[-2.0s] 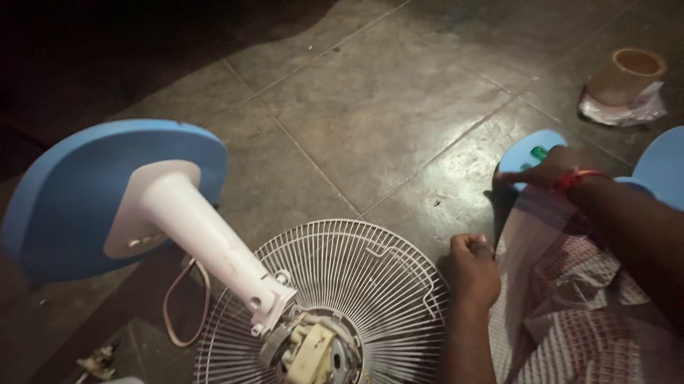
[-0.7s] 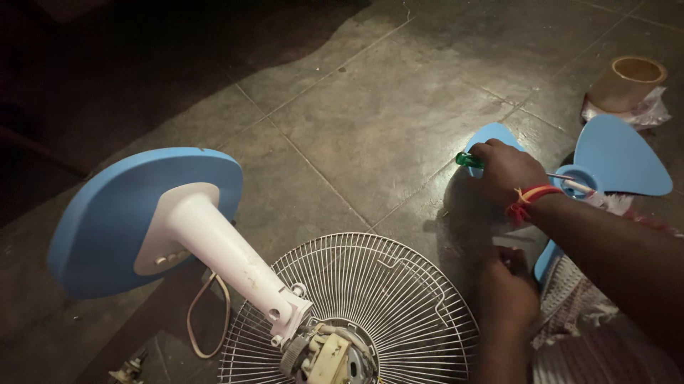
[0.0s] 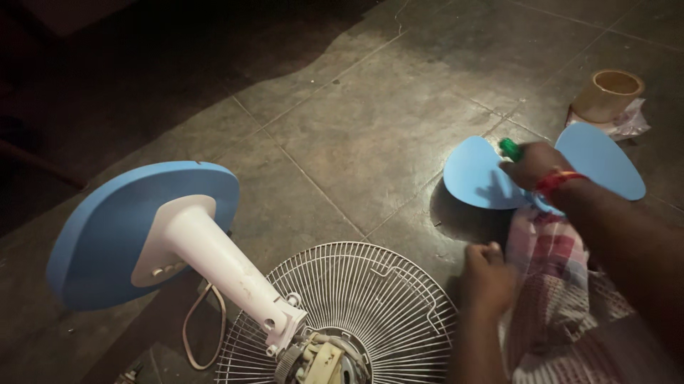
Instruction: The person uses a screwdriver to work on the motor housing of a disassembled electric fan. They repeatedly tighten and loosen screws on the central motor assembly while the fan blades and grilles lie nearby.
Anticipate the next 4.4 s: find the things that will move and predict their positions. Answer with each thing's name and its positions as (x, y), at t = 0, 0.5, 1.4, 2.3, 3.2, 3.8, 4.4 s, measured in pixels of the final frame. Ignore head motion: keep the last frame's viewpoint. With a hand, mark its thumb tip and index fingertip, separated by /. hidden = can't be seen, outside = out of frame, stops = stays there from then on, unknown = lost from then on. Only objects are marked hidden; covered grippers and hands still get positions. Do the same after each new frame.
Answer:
green-handled screwdriver: (515, 153) (498, 181) (474, 184) (424, 197) (481, 180) (366, 265) outside
blue three-blade fan propeller: (547, 183) (537, 187) (518, 197) (547, 247) (516, 199) (449, 250) hidden
small metal screw: (437, 224) (437, 224) hidden (370, 297) hidden hidden hidden
left hand: (496, 248)/(491, 256) (533, 268)/(523, 270) (531, 293)/(515, 291) (372, 324)/(359, 321) (469, 258)/(464, 259) outside outside
right hand: (500, 169)/(513, 168) (499, 202)/(504, 194) (463, 203)/(467, 189) (406, 206)/(412, 196) (464, 195)/(483, 178) (338, 259)/(333, 245) outside

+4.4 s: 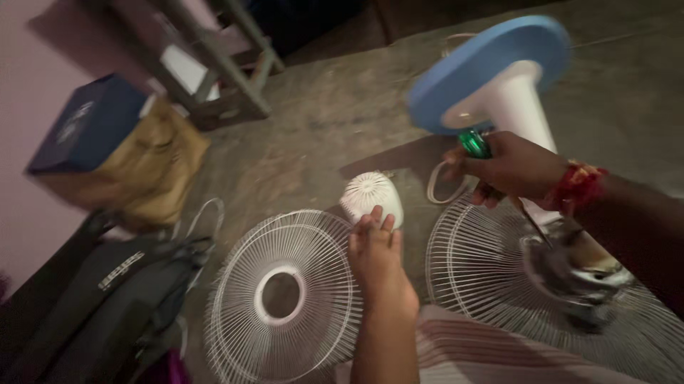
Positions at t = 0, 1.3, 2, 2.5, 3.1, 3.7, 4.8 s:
green-handled screwdriver: (494, 171) (398, 179) (397, 227) (407, 240) (415, 236) (430, 221) outside
white plastic motor cover: (372, 201) (358, 189) (363, 218) (370, 237) (377, 237) (373, 213) (394, 236)
left hand: (373, 220)/(375, 214) (326, 223)/(329, 219) (337, 228)/(342, 223) (319, 230)/(335, 219) (327, 227)/(343, 218) (343, 224)/(346, 229) (554, 248)/(550, 237)
right hand: (450, 159)/(448, 165) (380, 187)/(377, 186) (384, 237)/(375, 194) (398, 247)/(389, 215) (406, 246)/(401, 216) (412, 225)/(409, 213) outside

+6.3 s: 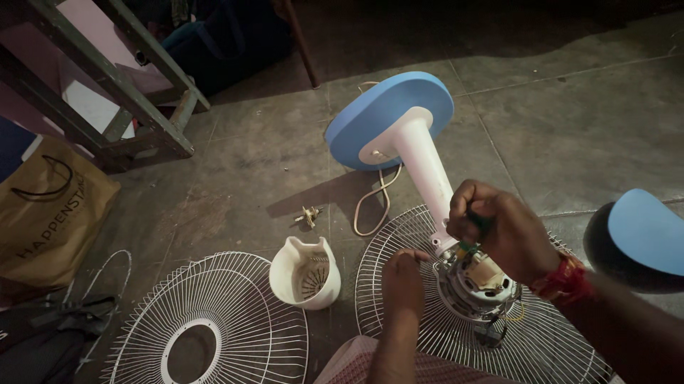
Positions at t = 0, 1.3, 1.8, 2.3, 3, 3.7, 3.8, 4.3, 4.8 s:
green-handled screwdriver: (471, 237) (462, 229) (472, 239) (522, 208) (528, 263) (517, 262) stops
left hand: (408, 255)/(427, 259) (460, 258)/(452, 248) (470, 263)/(459, 246) (438, 252)/(448, 231) (451, 268)/(450, 259) (454, 272)/(453, 265) (455, 272)/(453, 265) (462, 267)/(456, 264) (458, 273)/(467, 267)
right hand: (483, 205)/(464, 218) (455, 231)/(435, 230) (453, 244)/(458, 223) (546, 191)/(527, 185) (507, 276)/(499, 255) (498, 279)/(483, 250) (500, 279)/(481, 251) (502, 281)/(484, 249) (495, 279)/(484, 249)

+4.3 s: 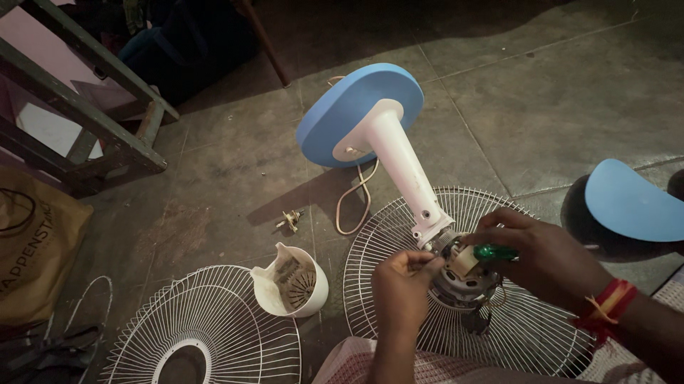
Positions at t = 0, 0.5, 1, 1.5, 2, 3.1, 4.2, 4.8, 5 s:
green-handled screwdriver: (493, 253) (492, 253) (493, 252) (493, 253) (490, 253) (494, 252) (516, 223) (499, 234) (486, 240)
left hand: (441, 261)/(436, 258) (437, 268)/(445, 261) (440, 271)/(446, 261) (438, 274)/(444, 263) (441, 273)/(442, 261) (435, 270)/(446, 258) (450, 272)/(447, 264) stops
right hand: (481, 272)/(461, 241) (475, 271)/(462, 241) (476, 270)/(463, 241) (476, 271)/(463, 243) (474, 267)/(462, 241) (477, 269)/(468, 241) (499, 238)/(484, 220) (520, 232)/(519, 206) (499, 245)/(494, 221)

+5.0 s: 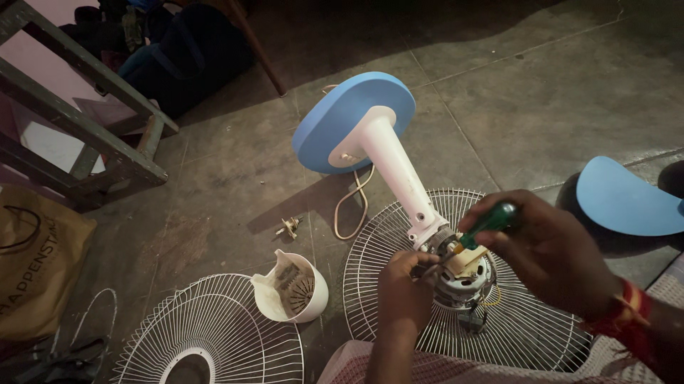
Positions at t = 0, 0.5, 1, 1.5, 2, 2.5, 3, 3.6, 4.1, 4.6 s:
right hand: (485, 242)/(480, 218) (483, 243)/(478, 219) (483, 248)/(478, 221) (490, 237)/(488, 211) (487, 238)/(483, 213) (492, 232)/(494, 204) (495, 233)/(492, 206) (482, 250)/(478, 219) (478, 247)/(467, 226) (464, 252)/(460, 225)

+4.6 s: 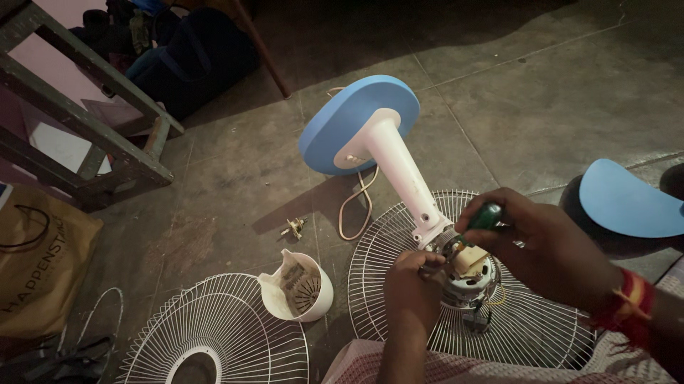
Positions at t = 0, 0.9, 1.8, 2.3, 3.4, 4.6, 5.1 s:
green-handled screwdriver: (471, 231) (464, 228) (458, 241) (458, 235) (571, 201) (510, 248) (517, 247)
left hand: (446, 271)/(442, 262) (452, 254)/(455, 242) (439, 272)/(444, 260) (439, 265)/(440, 256) (437, 266)/(439, 255) (423, 251)/(426, 250) (424, 250)/(428, 252)
right hand: (468, 247)/(464, 221) (472, 169)/(482, 220) (469, 166)/(487, 214) (467, 162)/(483, 211) (672, 120)/(665, 174) (477, 261)/(463, 236) (483, 273)/(468, 238)

